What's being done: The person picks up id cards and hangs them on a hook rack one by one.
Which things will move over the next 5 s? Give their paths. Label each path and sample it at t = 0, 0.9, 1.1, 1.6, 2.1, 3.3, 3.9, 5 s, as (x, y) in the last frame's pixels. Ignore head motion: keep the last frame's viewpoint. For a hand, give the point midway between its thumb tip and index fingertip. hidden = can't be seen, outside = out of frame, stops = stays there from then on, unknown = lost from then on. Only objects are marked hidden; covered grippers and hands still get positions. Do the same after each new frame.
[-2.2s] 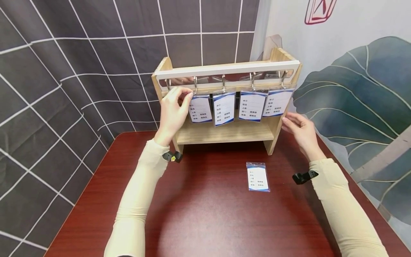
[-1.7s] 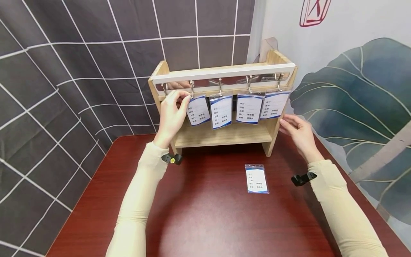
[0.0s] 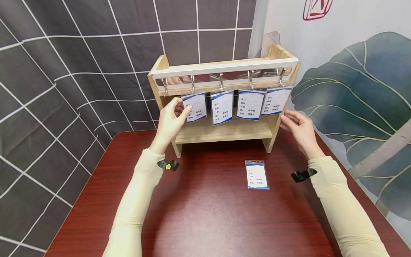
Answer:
left hand: (191, 105) (194, 121) (195, 122) (197, 124) (204, 128) (240, 144) (248, 153) (251, 163)

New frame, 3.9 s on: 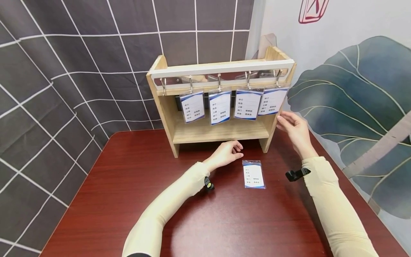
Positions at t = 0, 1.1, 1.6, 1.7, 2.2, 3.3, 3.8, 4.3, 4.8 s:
left hand: (245, 152) (248, 162) (249, 165) (249, 165) (249, 166) (249, 166) (249, 168) (249, 168) (252, 167)

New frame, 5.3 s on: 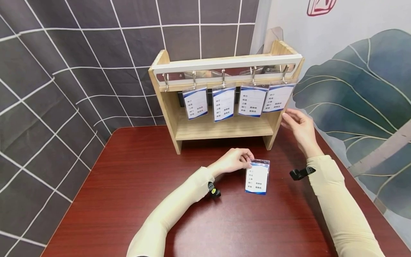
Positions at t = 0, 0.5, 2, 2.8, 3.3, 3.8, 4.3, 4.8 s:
blue and white ID card in clear sleeve: (258, 178) (247, 173) (193, 152) (176, 133) (166, 126) (167, 114) (167, 112) (169, 110)
left hand: (255, 165) (245, 161) (188, 144) (167, 124) (160, 111) (159, 98) (160, 94) (162, 93)

